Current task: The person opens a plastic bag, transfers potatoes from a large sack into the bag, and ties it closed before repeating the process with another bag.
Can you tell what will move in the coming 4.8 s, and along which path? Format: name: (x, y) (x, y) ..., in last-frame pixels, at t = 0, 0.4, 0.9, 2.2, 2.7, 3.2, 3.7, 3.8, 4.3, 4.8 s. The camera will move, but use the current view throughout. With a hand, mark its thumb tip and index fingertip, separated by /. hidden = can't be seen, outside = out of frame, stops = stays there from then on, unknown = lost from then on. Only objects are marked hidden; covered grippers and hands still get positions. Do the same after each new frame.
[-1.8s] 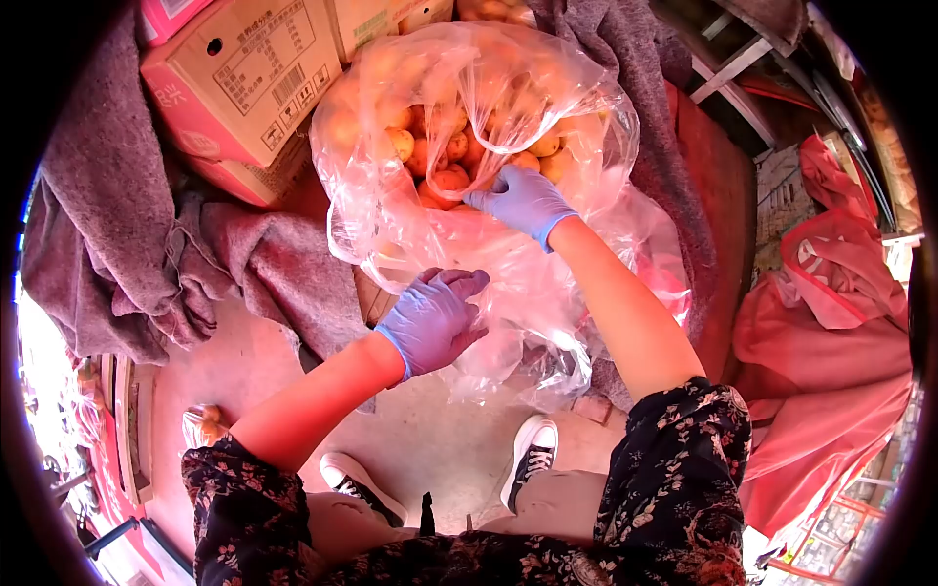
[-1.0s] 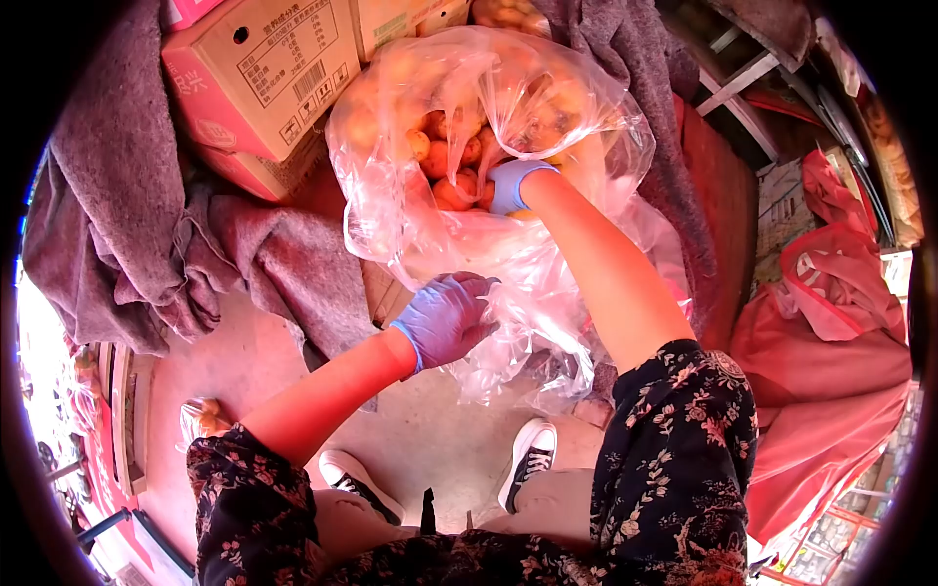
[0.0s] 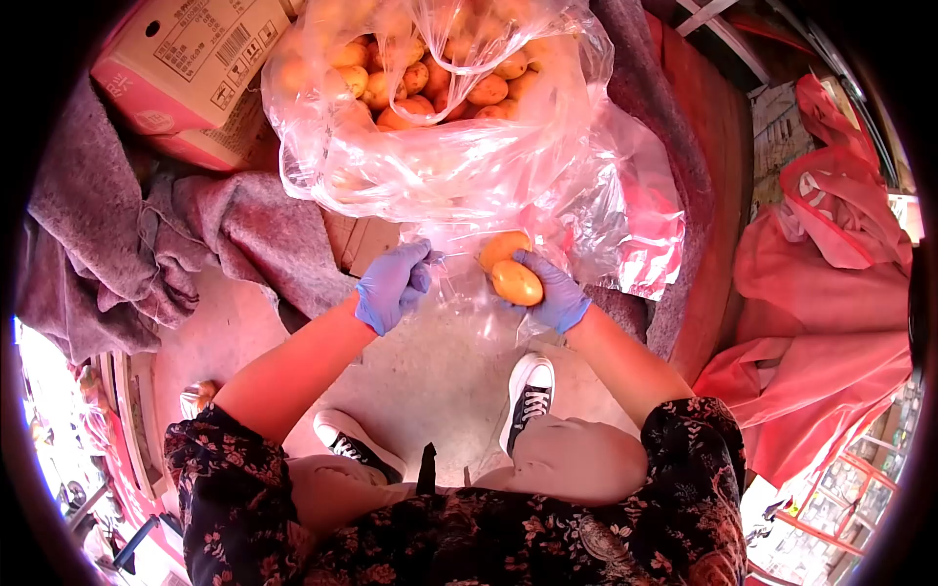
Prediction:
small clear plastic bag: (476, 286) (488, 261) (511, 230) (515, 225) (511, 221) (504, 228) (469, 241) (472, 242) (453, 236) (475, 226)
large clear plastic sack of potatoes: (437, 95) (437, 95) (431, 74) (437, 73) (437, 73) (437, 73) (437, 73) (437, 73) (437, 73) (437, 64)
pair of yellow potatoes: (510, 268) (537, 238) (543, 234) stops
pair of yellow potatoes: hidden hidden hidden outside (451, 19) (465, 42) (554, 226) (514, 220) (466, 241) (471, 232)
left hand: (426, 244)/(434, 263) (428, 243)/(421, 264) (481, 276)/(476, 292) (475, 243)/(473, 257) (466, 230)/(463, 251) (456, 232)/(456, 252) (391, 200)/(408, 203) (396, 208)/(412, 214) (389, 203)/(385, 219) (405, 195)/(401, 210)
right hand: (520, 252)/(495, 255) (530, 229)/(540, 217) (509, 85)/(512, 87) (494, 10)/outside (424, 3)/outside (434, 48)/(449, 21) (596, 229)/(540, 193) (518, 220)/(494, 200) (481, 223)/(490, 207) (459, 36)/(466, 26)

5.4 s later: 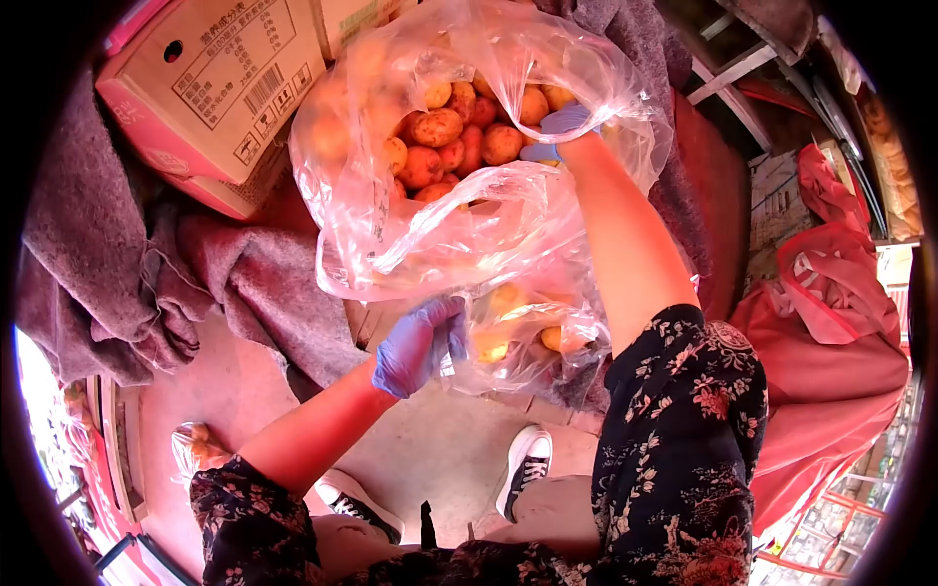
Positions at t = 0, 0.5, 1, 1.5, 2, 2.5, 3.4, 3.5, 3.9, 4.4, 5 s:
small clear plastic bag: (522, 334) (524, 347) (527, 366) (511, 371) (519, 379) (530, 371) (497, 343) (501, 346) (519, 366) (496, 378) (509, 352)
pair of yellow potatoes: hidden (532, 155) (546, 145) (598, 327) (515, 317) (533, 338) (528, 336) (528, 336) (528, 336) hidden hidden
pair of spotted potatoes: hidden hidden hidden hidden hidden hidden hidden hidden (606, 255) (484, 341) (482, 348)
left hand: (456, 298)/(460, 318) (459, 320)/(463, 336) (459, 347)/(465, 361) (447, 348)/(467, 325) (473, 364)/(496, 331) (449, 349)/(477, 319) (422, 322)/(454, 299) (427, 328)/(456, 302) (429, 351)/(459, 313) (438, 372)/(465, 323) (402, 344)/(436, 312)
right hand: (533, 156)/(554, 122) (530, 177)/(554, 153) (553, 153)/(573, 137) (673, 372)/(606, 310) (524, 363)/(523, 322) (602, 277)/(587, 273) (446, 129)/(438, 114) (452, 138)/(439, 117) (635, 272)/(583, 234) (494, 345)/(501, 304) (584, 344)/(588, 313)

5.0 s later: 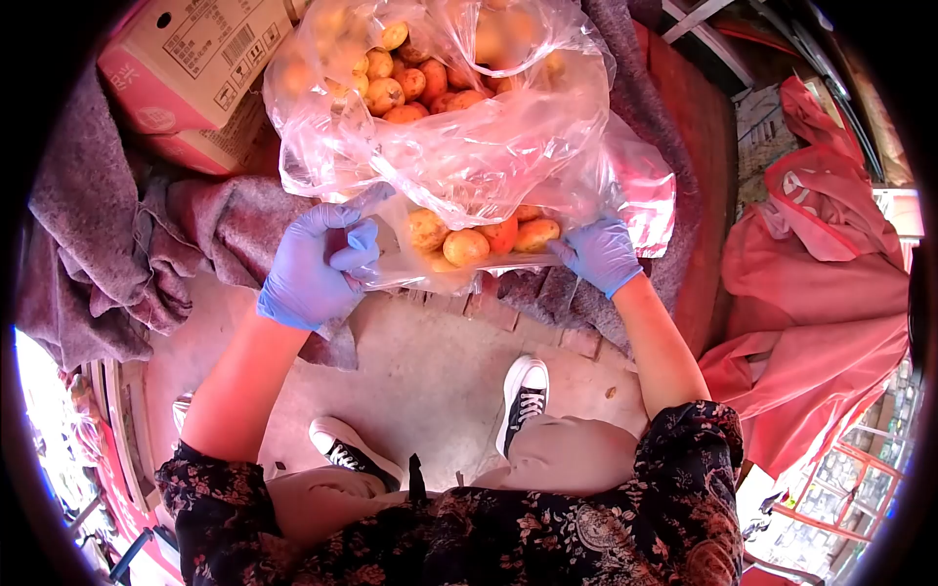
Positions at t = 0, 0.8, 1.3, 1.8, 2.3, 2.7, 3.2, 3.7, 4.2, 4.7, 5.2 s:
small clear plastic bag: (472, 242) (501, 225) (462, 194) (464, 194) (468, 197) (454, 204) (474, 224) (461, 198) (433, 174) (435, 164) (475, 186)
large clear plastic sack of potatoes: (437, 91) (437, 91) (436, 74) (430, 73) (430, 73) (430, 73) (430, 73) (428, 63) (419, 66) (432, 86) (432, 86)
round yellow potato: hidden hidden (468, 38) (465, 39) (474, 41) (479, 42) (456, 230) (438, 203) (406, 184) (417, 176) (440, 189)
left hand: (348, 211)/(387, 190) (427, 211)/(421, 215) (400, 198)/(410, 203) (400, 195)/(434, 184) (403, 203)/(397, 214) (387, 197)/(401, 187) (410, 221)/(425, 216) (369, 186)/(412, 153) (349, 180)/(402, 155) (375, 154)/(427, 144) (387, 174)/(433, 163)
right hand: (559, 245)/(560, 215) (435, 99)/(412, 98) outside (475, 53)/(459, 40) (474, 44)/(476, 20) (477, 39)/(480, 25) (448, 262)/(438, 221) (419, 43)/(426, 48) (431, 115)/(438, 118) (475, 76)/(493, 52) (510, 60)/(514, 44)

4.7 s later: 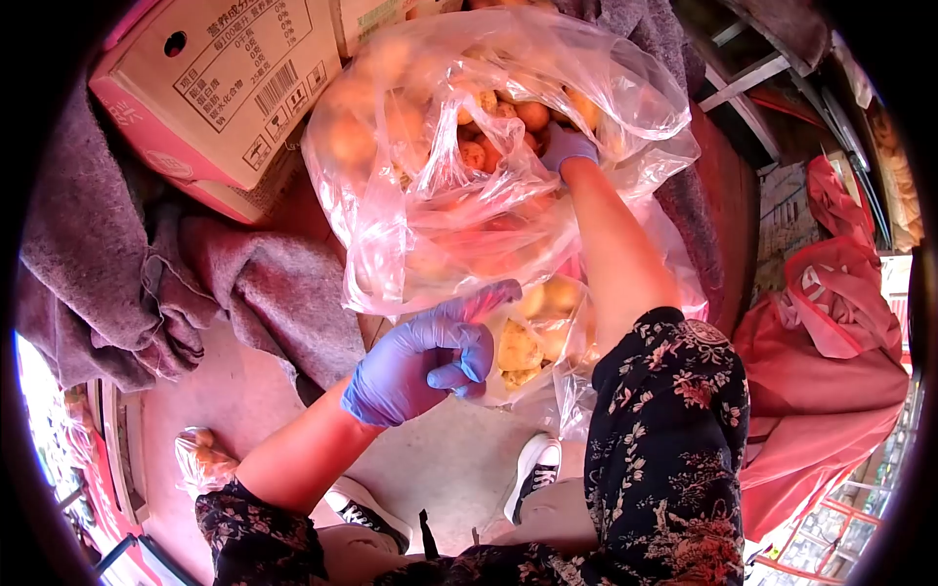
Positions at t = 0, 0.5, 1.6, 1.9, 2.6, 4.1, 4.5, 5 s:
small clear plastic bag: (536, 337) (569, 359) (617, 393) (585, 383) (569, 402) (539, 404) (580, 408) (598, 416)
round yellow potato: (516, 349) (535, 359) (584, 391) (570, 390) hidden (537, 394) (555, 407) (582, 427)
oval potato with dark spots: hidden (593, 148) (665, 331) stops
pair of yellow potatoes: hidden hidden hidden hidden hidden (484, 158) (635, 300) (595, 325)
left hand: (480, 329)/(517, 290) (489, 349)/(520, 312) (549, 399)/(565, 349) (515, 385)/(528, 312) (516, 424)/(511, 441) (497, 406)/(511, 350) (483, 386)/(503, 333) (525, 458)/(540, 361)
right hand: (533, 155)/(552, 126) (587, 162)/(589, 137) (674, 330)/(688, 300) (577, 438)/(552, 408) (450, 324)/(440, 262) (462, 170)/(493, 141) (651, 281)/(600, 272) (599, 317)/(600, 292)

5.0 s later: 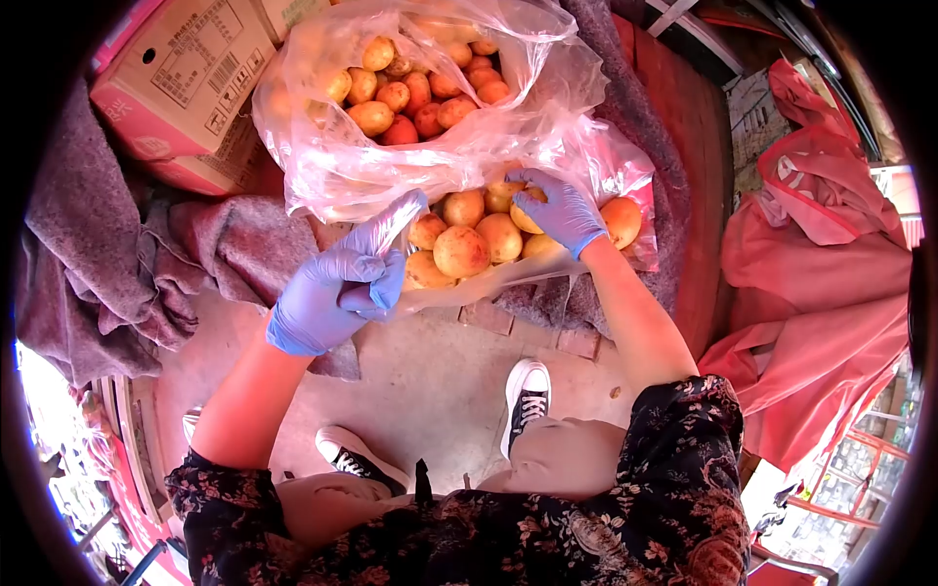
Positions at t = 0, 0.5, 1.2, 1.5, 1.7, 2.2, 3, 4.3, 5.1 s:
small clear plastic bag: (481, 242) (472, 247) (474, 245) (471, 248) (491, 246) (498, 230) (422, 218) (466, 227) (433, 213)
large yellow potato: hidden hidden (527, 232) (553, 226) (641, 176) (628, 184) stops
left hand: (380, 264)/(421, 204) (407, 278)/(437, 225) (391, 246)/(430, 201) (387, 259)/(432, 211) (402, 259)/(437, 212) (408, 245)/(443, 204) (364, 224)/(407, 188) (374, 226)/(421, 183) (364, 228)/(410, 206)
right hand: (522, 195)/(521, 174) (497, 248)/(490, 217) (547, 261)/(520, 205) (584, 224)/(550, 192) (667, 180)/(646, 152) (648, 183)/(641, 175) (359, 132)/(373, 104) (468, 116)/(456, 115) (472, 111)/(481, 95)

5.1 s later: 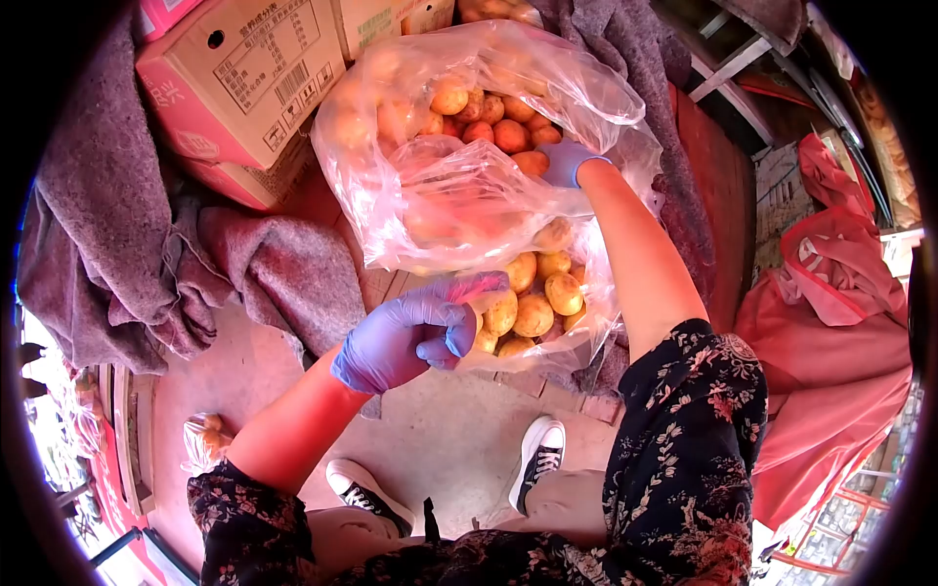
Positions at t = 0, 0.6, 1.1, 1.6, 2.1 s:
small clear plastic bag: (528, 305) (538, 314) (543, 329) (547, 339) (522, 308)
left hand: (464, 313)/(498, 288) (463, 314)/(497, 277) (469, 328)/(494, 279) (482, 323)/(506, 270) (450, 291)/(483, 246)
right hand: (539, 177)/(546, 159) (510, 167)/(530, 152) (526, 168)/(542, 160) (559, 355)/(539, 300) (512, 134)/(498, 127)

